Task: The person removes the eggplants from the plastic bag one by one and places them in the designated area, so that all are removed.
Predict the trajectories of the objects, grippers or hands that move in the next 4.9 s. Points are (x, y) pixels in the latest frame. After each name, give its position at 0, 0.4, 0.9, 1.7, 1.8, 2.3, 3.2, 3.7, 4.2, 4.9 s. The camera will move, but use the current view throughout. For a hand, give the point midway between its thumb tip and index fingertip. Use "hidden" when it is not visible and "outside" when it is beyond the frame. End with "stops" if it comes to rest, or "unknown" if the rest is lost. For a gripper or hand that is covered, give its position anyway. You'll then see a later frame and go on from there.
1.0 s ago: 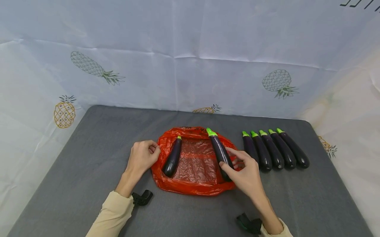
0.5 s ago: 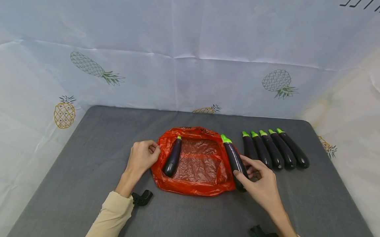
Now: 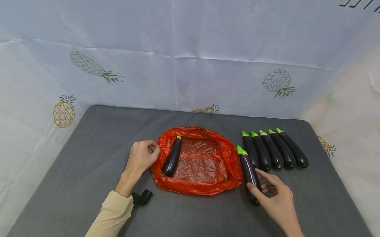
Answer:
dark purple eggplant with green stem: (249, 176) (259, 186) (267, 197) (267, 200) (267, 200) (265, 197) stops
right hand: (253, 178) (262, 188) (273, 202) (272, 204) (271, 203) (270, 199) (265, 194) (266, 191) (247, 177) (219, 164)

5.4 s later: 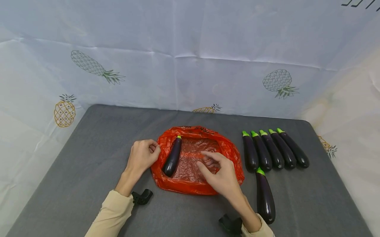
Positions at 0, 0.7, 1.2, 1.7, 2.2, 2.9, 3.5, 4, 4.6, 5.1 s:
dark purple eggplant with green stem: (173, 157) (173, 157) (174, 157) (178, 157) (182, 155) (189, 152) (197, 152) (212, 158) (246, 175) (273, 192)
right hand: (199, 160) (174, 156) (172, 154) (178, 156) (181, 155) (188, 153) (197, 155) (213, 161) (248, 178) (279, 197)

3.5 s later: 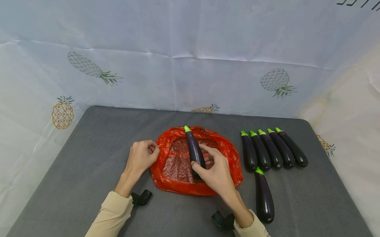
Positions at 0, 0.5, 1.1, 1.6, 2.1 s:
dark purple eggplant with green stem: (195, 153) (210, 158) (245, 175) (272, 192) hidden
right hand: (196, 155) (212, 162) (247, 178) (278, 197) unknown

